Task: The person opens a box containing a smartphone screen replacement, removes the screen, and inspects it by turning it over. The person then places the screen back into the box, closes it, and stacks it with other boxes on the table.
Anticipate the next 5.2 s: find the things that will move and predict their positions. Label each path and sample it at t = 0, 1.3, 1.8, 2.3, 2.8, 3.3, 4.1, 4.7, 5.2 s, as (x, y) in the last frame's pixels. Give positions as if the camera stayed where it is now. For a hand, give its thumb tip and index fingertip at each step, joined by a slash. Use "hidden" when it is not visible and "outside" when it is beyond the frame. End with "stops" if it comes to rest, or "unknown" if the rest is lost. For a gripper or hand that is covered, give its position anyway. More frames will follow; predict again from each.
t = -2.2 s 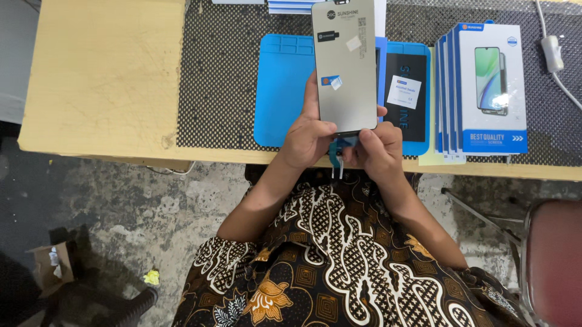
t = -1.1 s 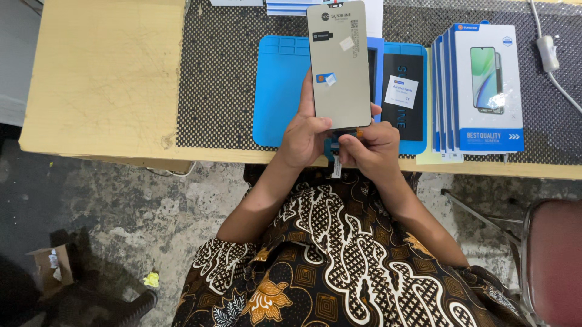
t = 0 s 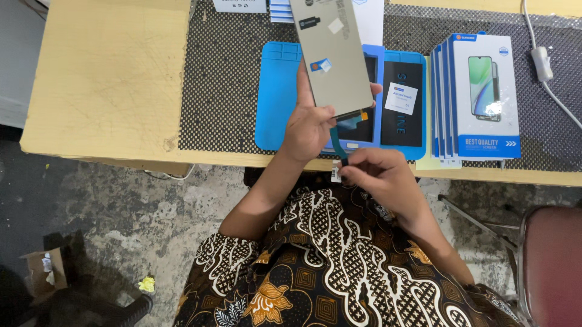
smartphone replacement screen: (331, 50) (349, 64) (351, 64) (351, 65) (351, 65) (353, 72) (366, 75) (368, 78) (359, 75)
left hand: (335, 110)/(320, 49) (343, 127)/(336, 67) (342, 128)/(336, 69) (341, 128)/(337, 70) (340, 128)/(337, 69) (354, 142)/(335, 74) (362, 149)/(344, 80) (363, 133)/(357, 75) (358, 131)/(342, 76)
right hand: (343, 175)/(345, 179) (360, 155)/(367, 156) (359, 152)/(365, 156) (358, 153)/(363, 155) (361, 155)/(365, 158) (387, 132)/(385, 131) (365, 108)/(377, 90) (370, 86)/(382, 102) (363, 96)/(383, 81)

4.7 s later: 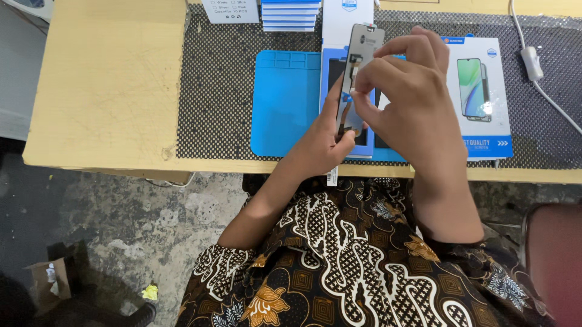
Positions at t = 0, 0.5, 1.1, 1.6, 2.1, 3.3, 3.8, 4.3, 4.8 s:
smartphone replacement screen: (356, 80) (347, 77) (329, 67) (348, 72) (359, 85) stops
left hand: (355, 133)/(347, 77) (350, 131)/(332, 79) (318, 109)/(322, 77) (336, 115)/(314, 63) (347, 121)/(350, 85) (350, 122)/(346, 80) (353, 125)/(346, 78) (356, 131)/(342, 81) (355, 125)/(343, 84)
right hand: (358, 88)/(369, 102) (352, 98)/(369, 82) (347, 115)/(361, 68) (335, 141)/(383, 71) (347, 148)/(375, 77) (346, 148)/(371, 83) (362, 140)/(372, 91) (377, 147)/(371, 95) (360, 141)/(374, 81)

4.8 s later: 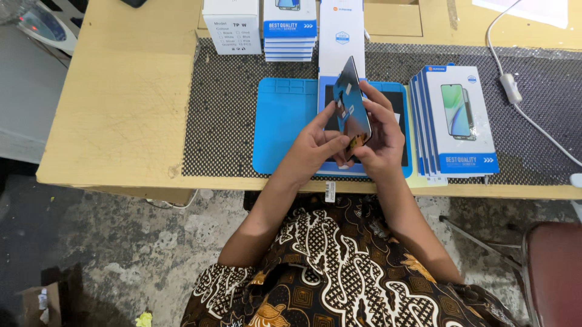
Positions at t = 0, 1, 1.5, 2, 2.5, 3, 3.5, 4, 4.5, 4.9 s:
smartphone replacement screen: (352, 107) (354, 108) (348, 106) (344, 109) (357, 116) (360, 126) (365, 129) (361, 131) (342, 98) (352, 106)
left hand: (350, 146)/(338, 109) (350, 141)/(343, 103) (341, 145)/(339, 104) (345, 149)/(330, 105) (371, 183)/(347, 99) (364, 195)/(350, 115) (365, 195)/(349, 111) (372, 195)/(361, 114) (360, 158)/(308, 94) (368, 169)/(348, 107)
right hand: (355, 160)/(366, 106) (332, 163)/(368, 104) (340, 173)/(353, 127) (343, 164)/(344, 140) (357, 145)/(361, 121) (367, 138)/(371, 115) (372, 146)/(378, 109) (364, 156)/(375, 131) (354, 125)/(366, 89) (356, 125)/(362, 90)

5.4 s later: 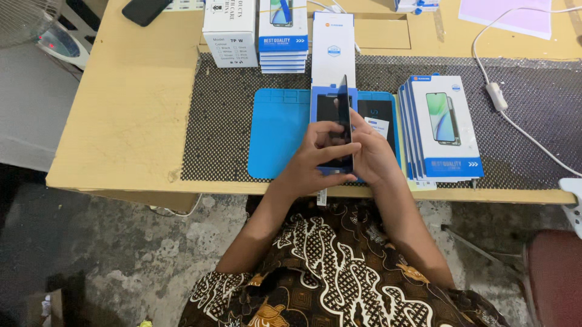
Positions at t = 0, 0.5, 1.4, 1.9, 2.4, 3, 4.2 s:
smartphone replacement screen: (344, 124) (339, 128) (341, 130) (343, 136) (344, 143) (366, 147) (362, 137)
left hand: (357, 184)/(357, 151) (353, 188)/(354, 178) (351, 174)/(354, 171) (349, 170)/(355, 148) (341, 179)/(356, 150) (365, 185)/(379, 176) (358, 173)/(374, 165)
right hand: (347, 140)/(339, 105) (342, 147)/(334, 108) (345, 152)/(340, 112) (347, 148)/(341, 108) (344, 151)/(339, 104) (370, 157)/(368, 117) (359, 154)/(369, 112)

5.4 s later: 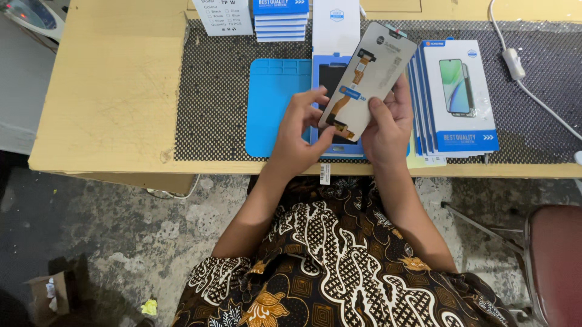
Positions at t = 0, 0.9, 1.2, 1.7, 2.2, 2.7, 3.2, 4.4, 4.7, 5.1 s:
smartphone replacement screen: (367, 81) (325, 79) (322, 81) (327, 85) (340, 89) (343, 89) (340, 87) (318, 80) (324, 83) (351, 72)
small white barcode sticker: (325, 174) (325, 174) (324, 174) (359, 127) (336, 126) (337, 123) (332, 123) (326, 113) hidden hidden
left hand: (334, 134)/(324, 94) (319, 128)/(308, 102) (317, 127)/(307, 102) (320, 134)/(312, 109) (331, 134)/(327, 109) (327, 137)/(326, 110) (326, 137)/(322, 107) (341, 138)/(323, 107) (347, 149)/(329, 105) (329, 131)/(322, 99)
right hand: (377, 103)/(394, 69) (353, 210)/(335, 185) (348, 209)/(326, 183) (361, 136)/(358, 124) (332, 129)/(338, 116) (331, 125)/(338, 112) (346, 118)/(376, 86) (328, 139)/(335, 106) (326, 135)/(341, 102) (359, 119)/(367, 90)

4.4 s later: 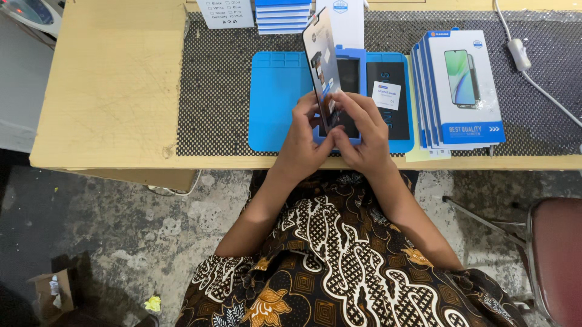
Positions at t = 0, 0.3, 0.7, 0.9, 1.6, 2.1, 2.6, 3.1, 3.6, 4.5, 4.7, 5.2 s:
smartphone replacement screen: (322, 71) (328, 74) (355, 63) (342, 66) (342, 94) (339, 98) stops
white alcohol pad packet: (386, 95) (386, 95) (386, 95) (386, 95) (386, 95) (386, 95) (383, 96) (377, 104) (375, 103) (334, 106) (335, 107) (339, 111)
black foam sheet with blue lettering: (388, 101) (388, 101) (388, 101) (388, 101) (388, 101) (388, 101) (388, 101) (388, 101) (388, 101) (388, 101) (385, 104) (371, 84)
left hand: (345, 131)/(326, 99) (351, 142)/(333, 97) (333, 124)/(325, 91) (318, 117)/(315, 87) (323, 133)/(325, 105) (324, 135)/(328, 123) (338, 151)/(329, 145) (341, 158)/(325, 154) (340, 156)/(331, 148) (350, 163)/(337, 122) (345, 155)/(336, 124) (346, 155)/(337, 111)
right hand: (332, 132)/(339, 97) (330, 127)/(345, 93) (363, 111)/(371, 82) (357, 112)/(368, 78) (357, 134)/(365, 105) (353, 135)/(350, 118) (377, 125)/(368, 107) (372, 123)/(371, 109) (379, 111)/(377, 112) (385, 155)/(375, 127) (387, 151)/(379, 127) (388, 124)/(377, 111)

